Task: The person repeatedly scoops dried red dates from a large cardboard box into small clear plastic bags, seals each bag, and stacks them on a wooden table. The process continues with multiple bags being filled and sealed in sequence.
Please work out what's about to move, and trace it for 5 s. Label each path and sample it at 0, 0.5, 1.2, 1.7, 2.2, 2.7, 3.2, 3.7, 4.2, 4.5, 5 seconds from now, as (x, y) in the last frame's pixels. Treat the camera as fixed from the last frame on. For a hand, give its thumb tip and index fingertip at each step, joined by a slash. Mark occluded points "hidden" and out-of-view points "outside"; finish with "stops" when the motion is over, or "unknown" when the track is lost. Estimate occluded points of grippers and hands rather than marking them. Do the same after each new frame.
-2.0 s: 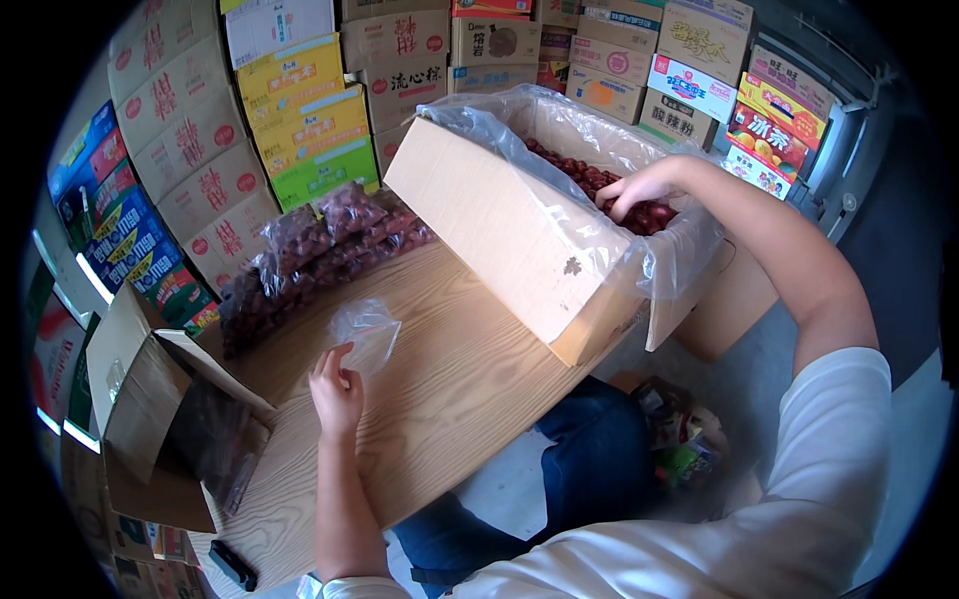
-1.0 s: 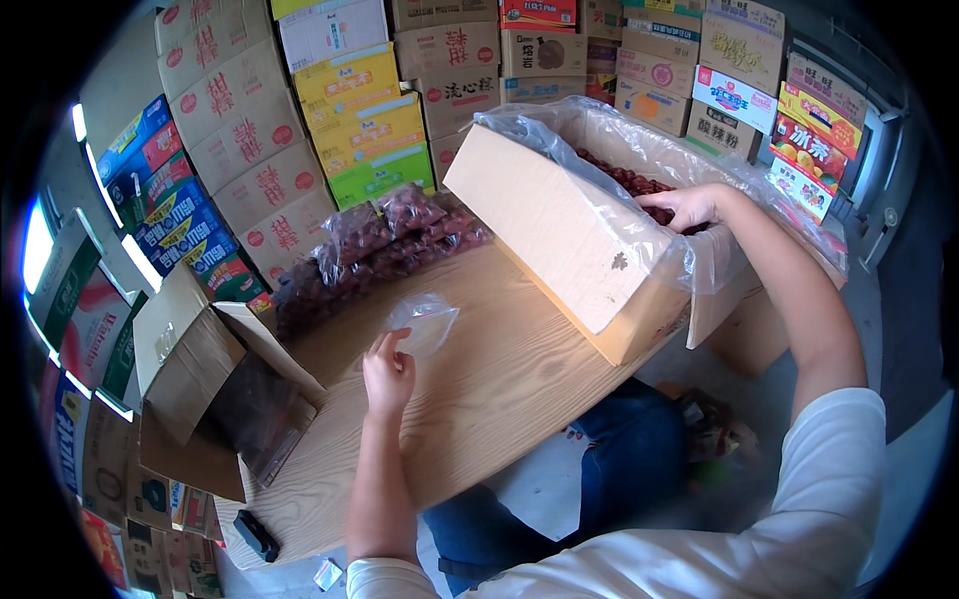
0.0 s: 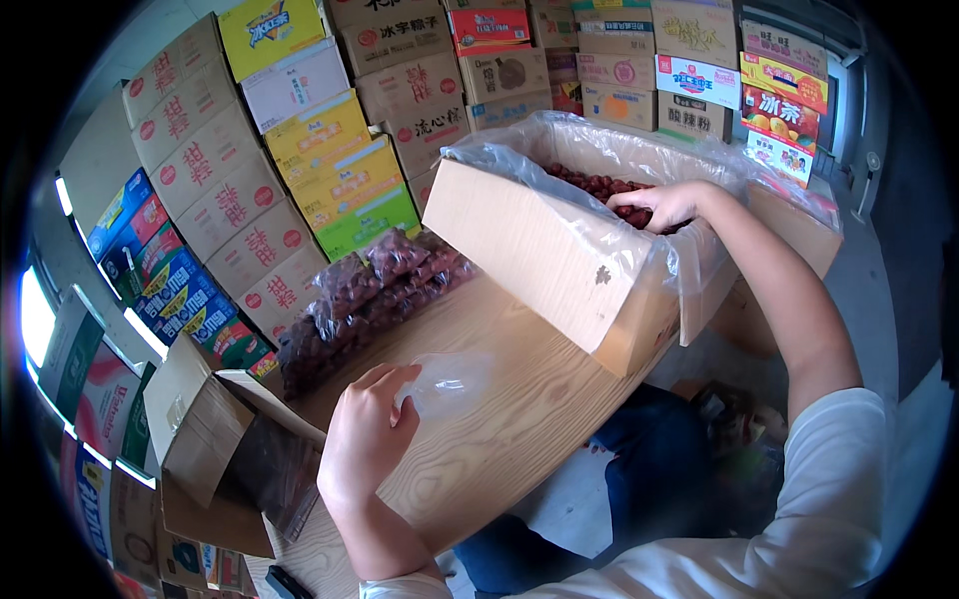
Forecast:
small clear plastic zip bag: (451, 385) (470, 391) (467, 387) (475, 387) (472, 379) (454, 362) (424, 369) (426, 366) (421, 377) stops
handful of dried red dates: hidden hidden hidden (639, 201) (645, 188) (558, 146) (418, 318) (389, 301) (399, 318) (400, 323) (396, 337)
left hand: (406, 403)/(417, 371) (422, 408)/(437, 377) (414, 396)/(437, 366) (421, 395)/(446, 359) (424, 387)/(445, 348) (409, 372)/(419, 333) (407, 363)/(401, 338) (409, 355)/(401, 333) (409, 343)/(399, 323) (403, 343)/(394, 325) (397, 344)/(390, 327)
right hand: (646, 249)/(604, 219) (652, 241)/(603, 207) (640, 225)/(620, 209) (631, 220)/(619, 214) (640, 203)/(637, 189) (564, 177)/(554, 155) (452, 337)/(438, 320) (400, 331)/(392, 308) (371, 313)/(385, 299) (373, 315)/(385, 301) (359, 318)/(372, 314)

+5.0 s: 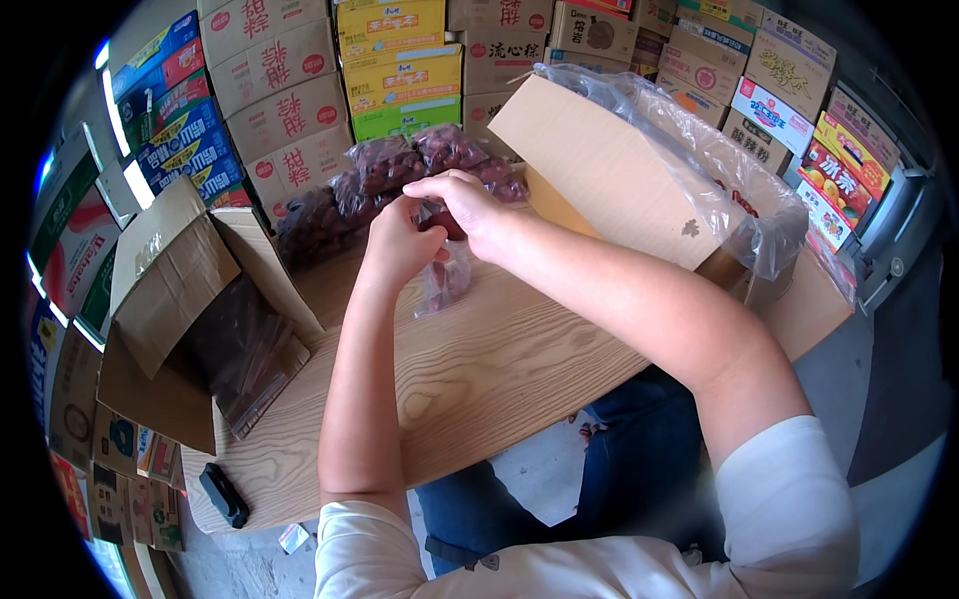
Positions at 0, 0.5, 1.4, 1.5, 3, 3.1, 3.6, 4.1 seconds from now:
small clear plastic zip bag: (445, 276) (441, 269) (437, 252) (436, 253) (440, 252) (442, 251) (449, 249) (453, 252)
left hand: (436, 232)/(430, 213) (436, 230)/(428, 201) (425, 239)/(416, 201) (424, 239)/(413, 203) (406, 268)/(416, 214) (407, 269)/(419, 213) (416, 265)/(425, 212) (422, 263)/(431, 211)
right hand: (407, 187)/(420, 190) (406, 161)/(422, 170) (534, 95)/(530, 94) (528, 101)/(523, 101) (600, 157)/(582, 140) (586, 168)/(570, 162) (592, 179)/(577, 171) (616, 185)/(604, 175)

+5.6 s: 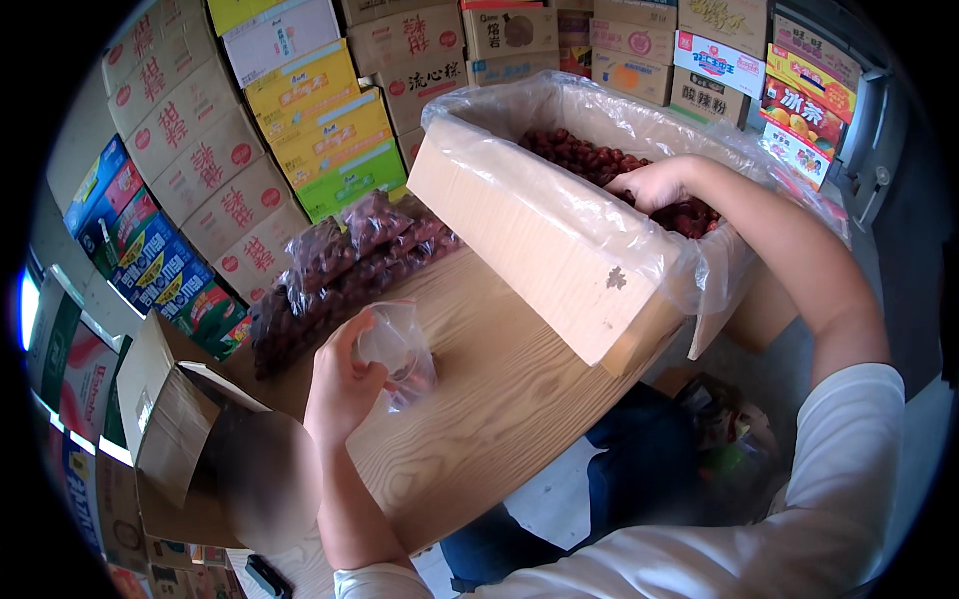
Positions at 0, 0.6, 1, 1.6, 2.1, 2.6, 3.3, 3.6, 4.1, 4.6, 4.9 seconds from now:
handful of dried red dates: hidden hidden (645, 159) (371, 284) (364, 312) hidden hidden hidden hidden hidden hidden
left hand: (372, 367)/(370, 313) (375, 358)/(376, 312) (372, 346)/(366, 306) (374, 340)/(358, 296) (374, 327)/(361, 310) (370, 332)/(359, 313) (390, 349)/(381, 304) stops
right hand: (632, 236)/(592, 208) (624, 226)/(591, 198) (623, 155)/(617, 147) (327, 269)/(351, 272) (345, 282)/(345, 285) (335, 308)/(338, 319) (620, 177)/(617, 154) (650, 206)/(657, 193) (653, 221)/(648, 216) (683, 246)/(623, 204) (676, 243)/(622, 201)

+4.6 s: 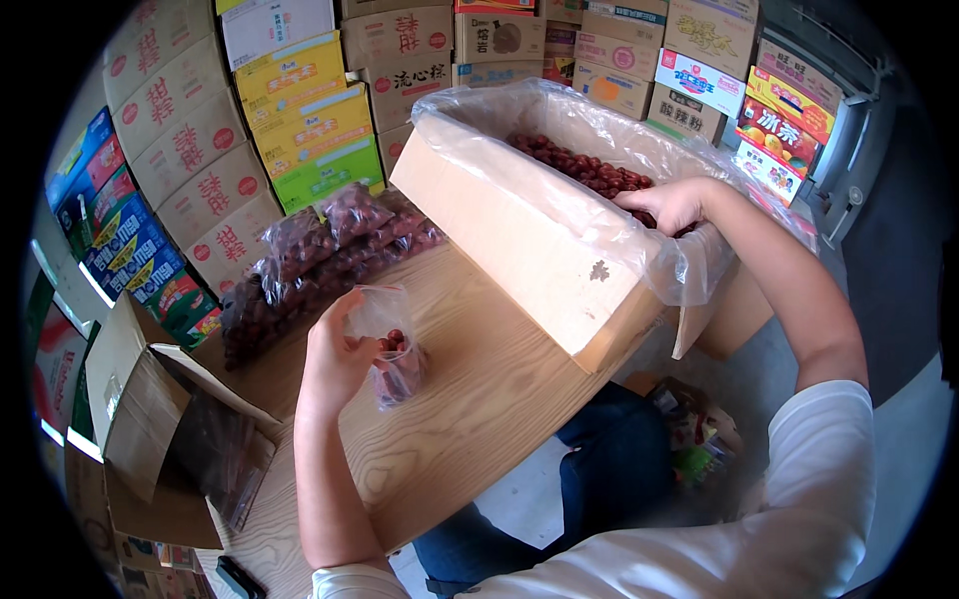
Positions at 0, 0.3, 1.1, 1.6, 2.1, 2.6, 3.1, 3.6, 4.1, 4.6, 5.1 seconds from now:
small clear plastic zip bag: (390, 347) (391, 349) (393, 349) (395, 348) (394, 347) (394, 348) (393, 350) (393, 351) (391, 352) (374, 358) (363, 361)
handful of dried red dates: hidden hidden hidden hidden hidden hidden hidden (641, 202) (627, 131) (359, 281) (339, 310)
left hand: (362, 345)/(361, 294) (367, 340)/(358, 294) (364, 343)/(364, 295) (369, 338)/(366, 291) (365, 344)/(365, 293) (369, 340)/(365, 292) (365, 345)/(366, 293) (372, 348)/(367, 298) (370, 349)/(370, 302) (353, 322)/(344, 292) (338, 317)/(328, 299)
right hand: (658, 249)/(602, 208) (652, 246)/(601, 206) (647, 238)/(595, 206) (635, 244)/(597, 212) (639, 241)/(595, 206) (631, 241)/(597, 209) (628, 237)/(595, 211) (628, 223)/(603, 194) (613, 132)/(598, 112) (323, 278)/(330, 278) (294, 290)/(309, 296)

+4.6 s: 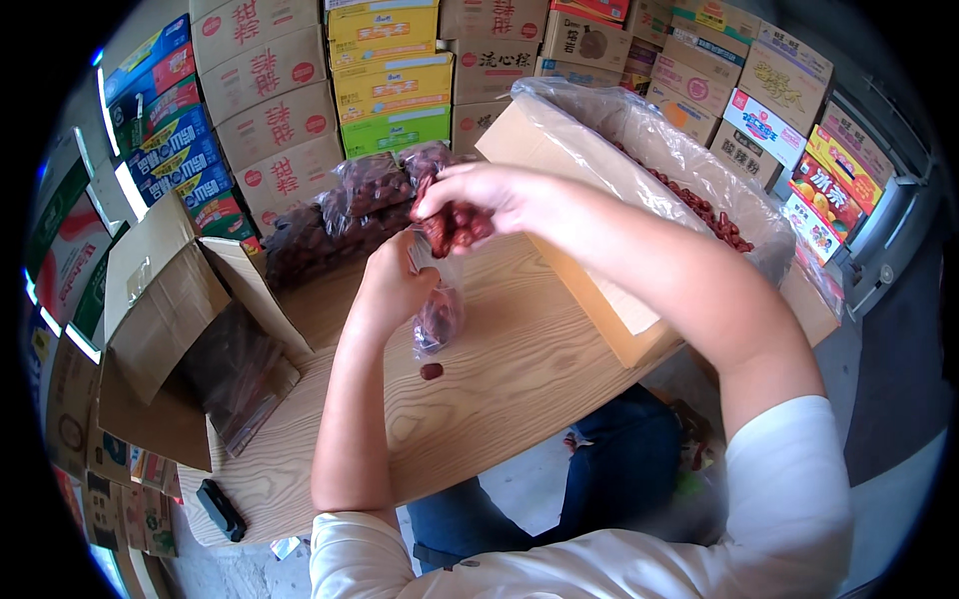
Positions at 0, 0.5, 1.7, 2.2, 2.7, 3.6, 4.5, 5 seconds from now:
small clear plastic zip bag: (437, 304) (425, 304) (423, 308) (420, 304) (422, 305) (424, 296) (417, 285) (419, 275)
handful of dried red dates: (453, 223) (419, 248) (405, 236) (402, 233) (398, 241) (410, 242) hidden hidden
left hand: (427, 264)/(423, 235) (413, 256)/(405, 237) (409, 251)/(399, 230) (406, 248)/(397, 232) (408, 250)/(400, 234) (404, 253)/(405, 224) stops
right hand: (419, 210)/(422, 214) (378, 218)/(392, 227) (398, 195)/(406, 207) (398, 197)/(404, 204) (386, 215)/(395, 226) (379, 199)/(390, 226) (386, 195)/(406, 194) (280, 425)/(275, 421)

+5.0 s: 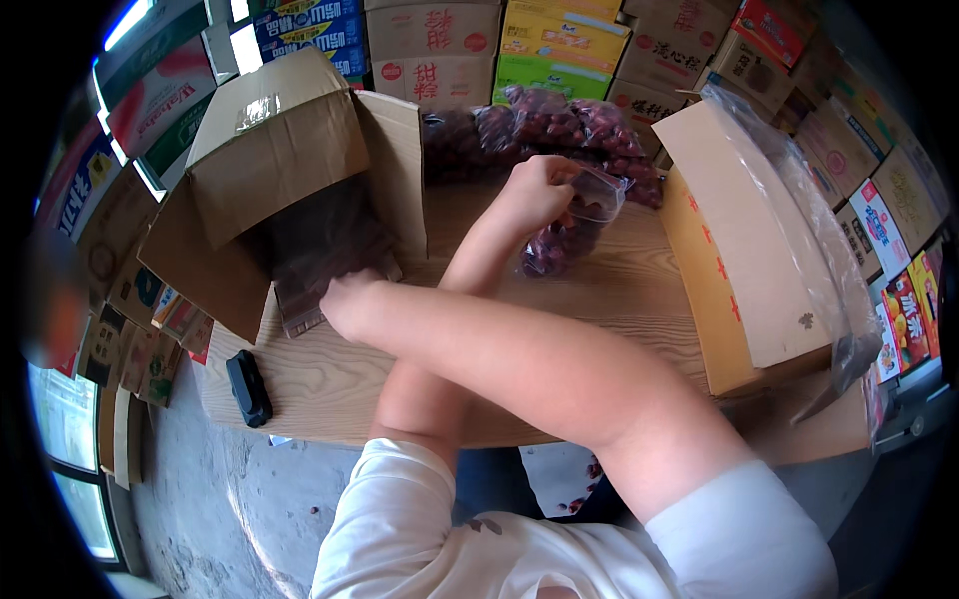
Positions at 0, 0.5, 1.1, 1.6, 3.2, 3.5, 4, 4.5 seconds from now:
small clear plastic zip bag: (571, 223) (590, 229) (570, 227) (579, 235) (590, 256) (589, 256) (590, 255) (607, 257)
left hand: (565, 191)/(575, 173) (588, 201)/(593, 173) (555, 197)/(569, 176) (542, 190)/(558, 157) (600, 222)/(598, 213) (599, 219)/(596, 211) (599, 217)/(594, 209) (612, 225)/(607, 216)
right hand: (354, 321)/(348, 315) (352, 295)/(339, 278) (625, 202)/(608, 191) (635, 210)/(632, 207) (627, 222)/(628, 220) stops

